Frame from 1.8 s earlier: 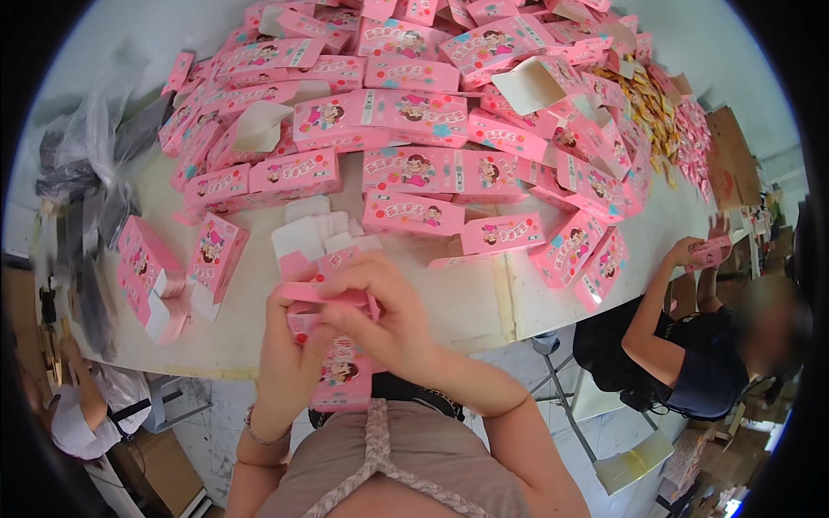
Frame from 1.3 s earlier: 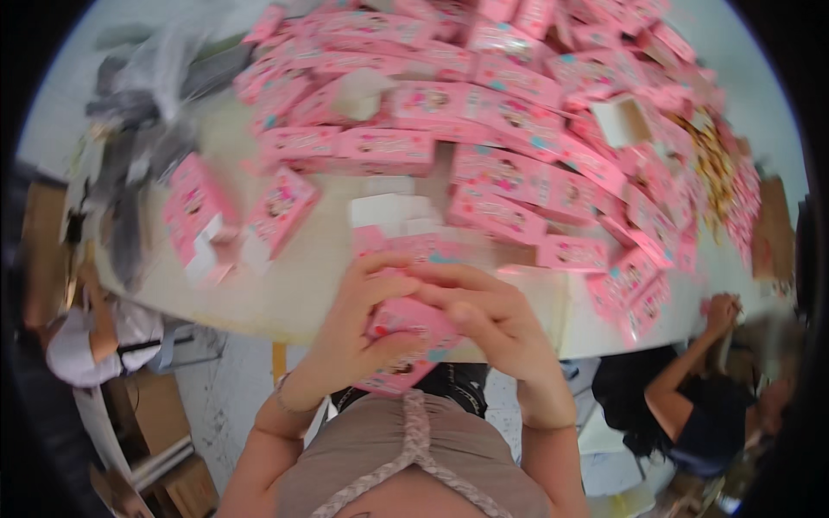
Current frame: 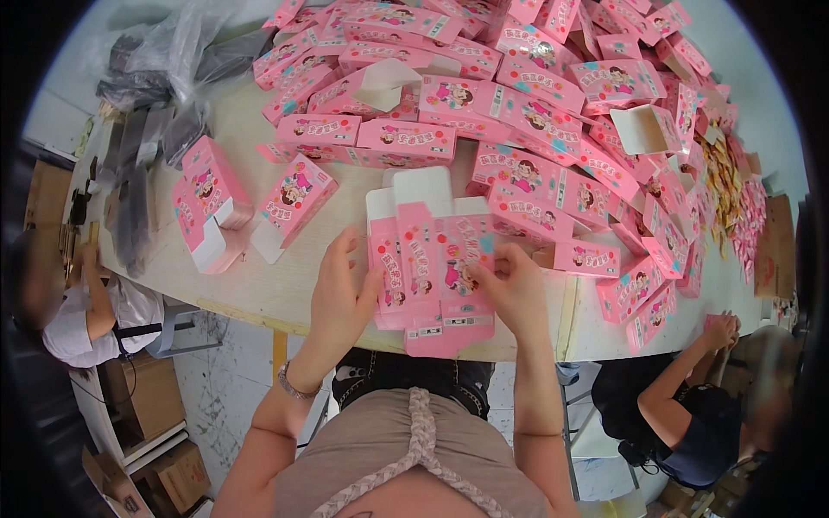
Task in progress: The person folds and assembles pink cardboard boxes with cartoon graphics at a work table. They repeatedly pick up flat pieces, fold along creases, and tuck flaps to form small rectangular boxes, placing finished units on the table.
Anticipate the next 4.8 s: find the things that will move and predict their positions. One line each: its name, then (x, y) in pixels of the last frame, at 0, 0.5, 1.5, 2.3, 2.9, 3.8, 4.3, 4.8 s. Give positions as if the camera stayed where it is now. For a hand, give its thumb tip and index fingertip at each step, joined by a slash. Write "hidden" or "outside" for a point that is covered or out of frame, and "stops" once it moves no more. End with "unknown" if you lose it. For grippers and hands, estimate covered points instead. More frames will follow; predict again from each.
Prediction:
pink cartoon box: (444, 269) (400, 296) (427, 306) (711, 60) hidden hidden hidden hidden
pink cartoon box: hidden (428, 263) (428, 263) (428, 263) (433, 259) (437, 319) (475, 238) hidden
left hand: (380, 270)/(357, 227) (347, 232)/(360, 176) (444, 314)/(409, 244) (360, 237)/(321, 192) (414, 241)/(418, 192) (449, 334)/(418, 260) (380, 269)/(361, 217) (392, 250)/(377, 208)
right hand: (469, 272)/(477, 252) (445, 325)/(425, 264) (461, 270)/(460, 251) (492, 266)/(524, 221) (446, 318)/(468, 234) (461, 284)/(454, 255) (525, 260)/(516, 221) (463, 297)/(475, 259)

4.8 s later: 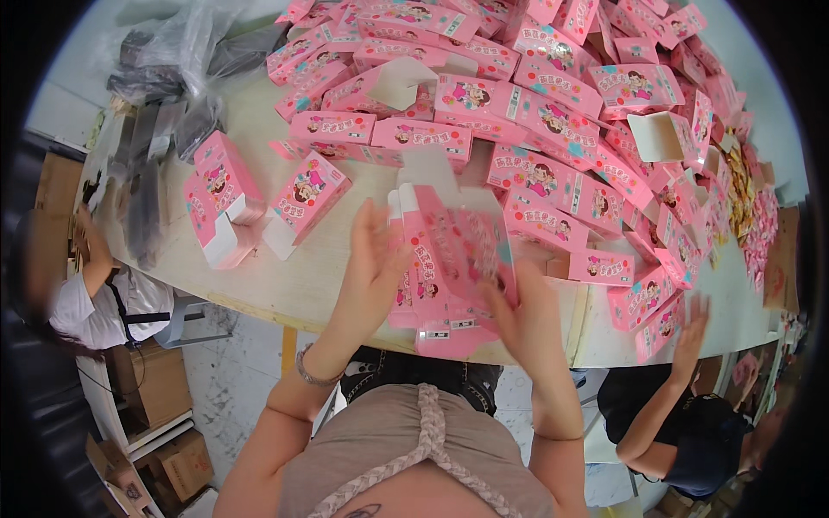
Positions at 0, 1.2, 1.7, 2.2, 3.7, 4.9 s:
pink cartoon box: (456, 253) (445, 323) hidden hidden hidden hidden
pink cartoon box: hidden (446, 238) (446, 238) (446, 264) (432, 342) hidden
pink cartoon box: hidden hidden hidden hidden (428, 240) (439, 264)
left hand: (405, 251)/(392, 207) (456, 335)/(431, 260) (333, 233)/(322, 195) (416, 232)/(425, 204) (448, 340)/(443, 269) (429, 236)/(428, 189)
right hand: (475, 300)/(488, 263) (466, 300)/(465, 266) (524, 242)/(548, 198) (466, 333)/(472, 266) (460, 295)/(454, 270) (449, 317)/(476, 239)

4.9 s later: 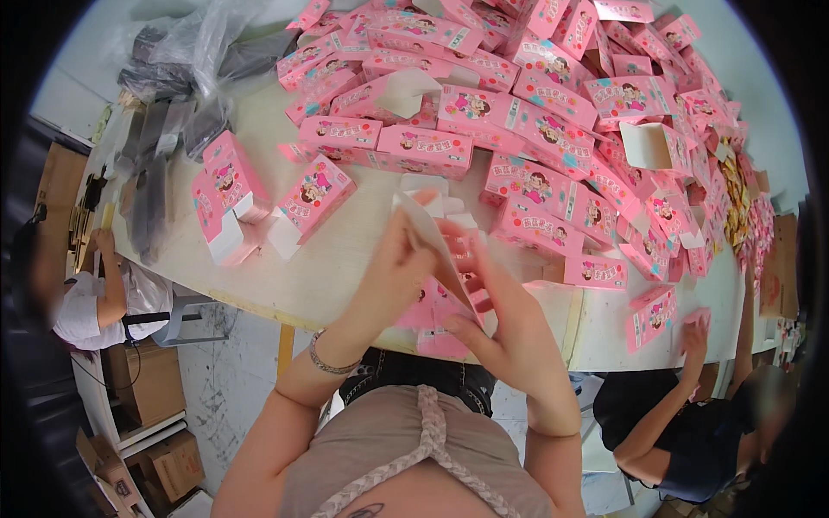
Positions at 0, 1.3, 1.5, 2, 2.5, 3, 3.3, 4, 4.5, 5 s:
pink cartoon box: (443, 263) (430, 318) (426, 320) hidden hidden hidden hidden hidden hidden hidden
pink cartoon box: hidden (441, 238) (441, 238) (439, 275) (454, 265) (452, 324) (443, 325) (432, 320) hidden hidden
pink cartoon box: hidden hidden hidden hidden hidden hidden (430, 231) (430, 231) (448, 266) (457, 262)
left hand: (434, 237)/(433, 194) (446, 325)/(434, 286) (441, 315)/(434, 282) (391, 257)/(376, 220) (432, 248)/(439, 197) (459, 323)/(449, 255) (454, 335)/(437, 254) (429, 306)/(419, 249) (404, 262)/(386, 223) (433, 231)/(440, 186)
right hand: (451, 315)/(478, 240) (453, 336)/(444, 286) (451, 321)/(443, 277) (463, 272)/(490, 234) (446, 307)/(474, 231) (456, 285)/(470, 240) (468, 273)/(468, 250) (481, 305)/(467, 259) (464, 281)/(502, 232) (450, 296)/(490, 222)

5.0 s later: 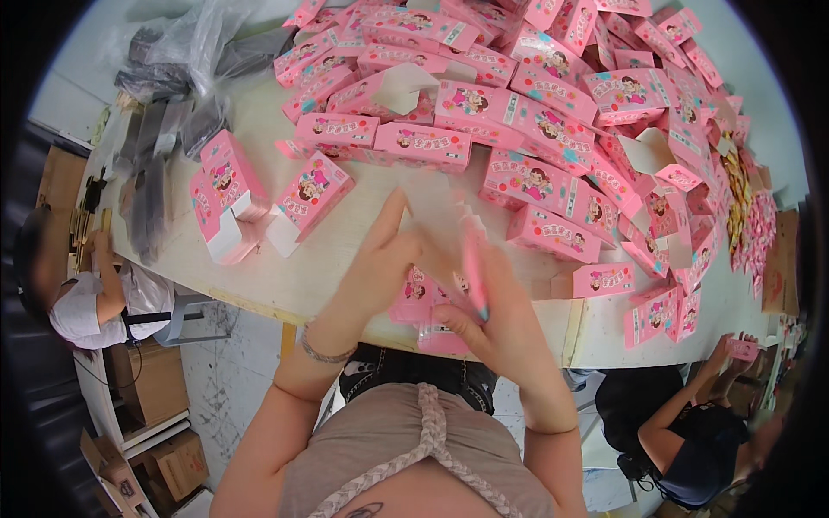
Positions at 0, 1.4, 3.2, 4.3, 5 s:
pink cartoon box: (449, 259) (626, 56) hidden hidden hidden
pink cartoon box: hidden (445, 272) (438, 315) hidden hidden
pink cartoon box: hidden hidden (437, 232) (455, 287) (435, 325)
left hand: (425, 228)/(432, 182) (367, 233)/(335, 183) (451, 334)/(435, 260) (432, 256)/(415, 187) (440, 302)/(431, 250)
right hand: (445, 293)/(483, 217) (579, 212)/(583, 190) (464, 324)/(458, 286) (443, 299)/(498, 213) (467, 249)/(470, 234)

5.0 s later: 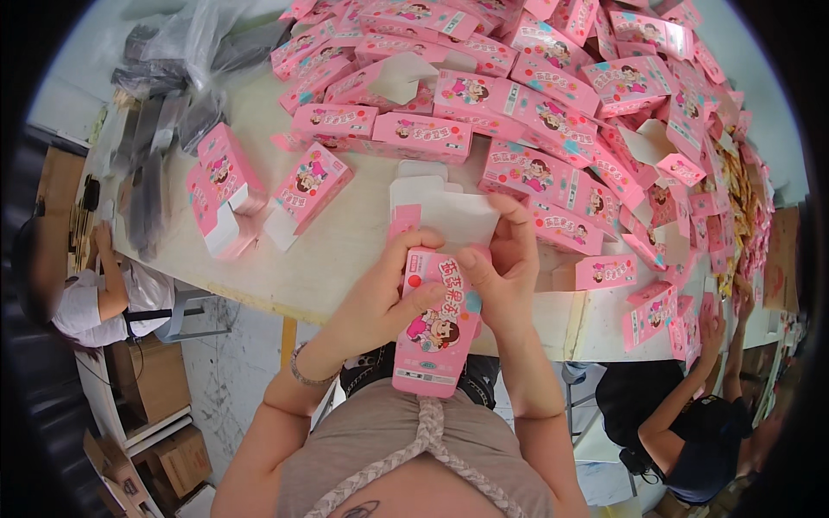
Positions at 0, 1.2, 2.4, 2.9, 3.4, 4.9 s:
pink cartoon box: hidden (439, 261) (433, 324) (430, 312) hidden (492, 48)
pink cartoon box: hidden hidden (415, 221) (415, 221) (415, 221) (436, 300)
left hand: (443, 293)/(433, 241) (381, 248)/(369, 211) (446, 310)/(437, 240) (442, 323)/(429, 248) (321, 221)/(303, 183) (454, 315)/(410, 228)
right hand: (471, 239)/(473, 223) (466, 281)/(500, 229) (466, 262)/(491, 219) (464, 282)/(460, 253) (505, 177)/(550, 127) (464, 262)/(462, 235)

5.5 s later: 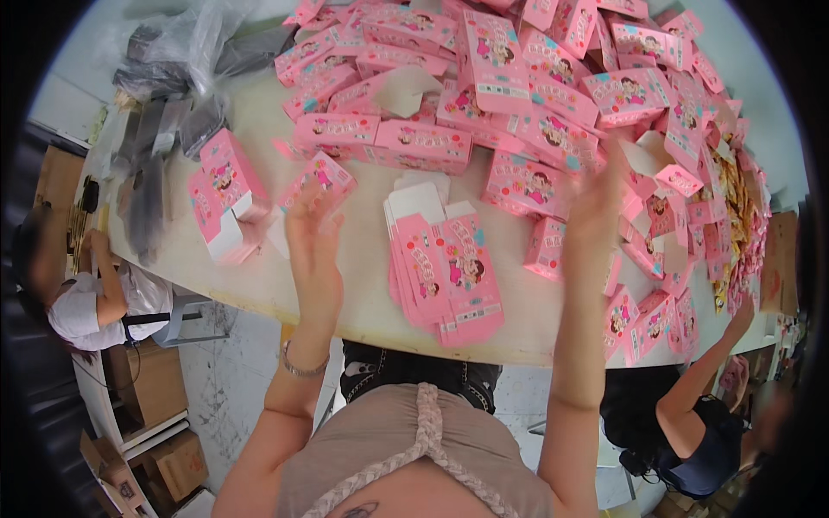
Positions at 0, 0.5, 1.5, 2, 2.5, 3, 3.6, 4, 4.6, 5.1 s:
pink cartoon box: (449, 269) (431, 258) (444, 306) (551, 65) (725, 113) hidden hidden hidden hidden hidden
pink cartoon box: hidden hidden (450, 276) (450, 276) (450, 276) (451, 244) (474, 268) (443, 323) (406, 328) hidden
pink cartoon box: hidden hidden hidden hidden hidden hidden hidden hidden (429, 245) (442, 266)
left hand: (344, 227)/(325, 190) (390, 219)/(401, 196) (453, 315)/(425, 241) (369, 234)/(343, 185) (400, 250)/(375, 211) (392, 240)/(379, 209) (454, 268)/(419, 173) (456, 307)/(439, 244) (408, 294)/(395, 246) (396, 265)/(374, 224)
right hand: (514, 209)/(554, 159) (457, 320)/(462, 259) (471, 267)/(470, 242) (547, 210)/(569, 154) (530, 259)/(555, 211) (463, 281)/(477, 243) (450, 267)/(518, 185) (475, 253)/(487, 242) (461, 306)/(446, 270) (473, 261)/(496, 230)

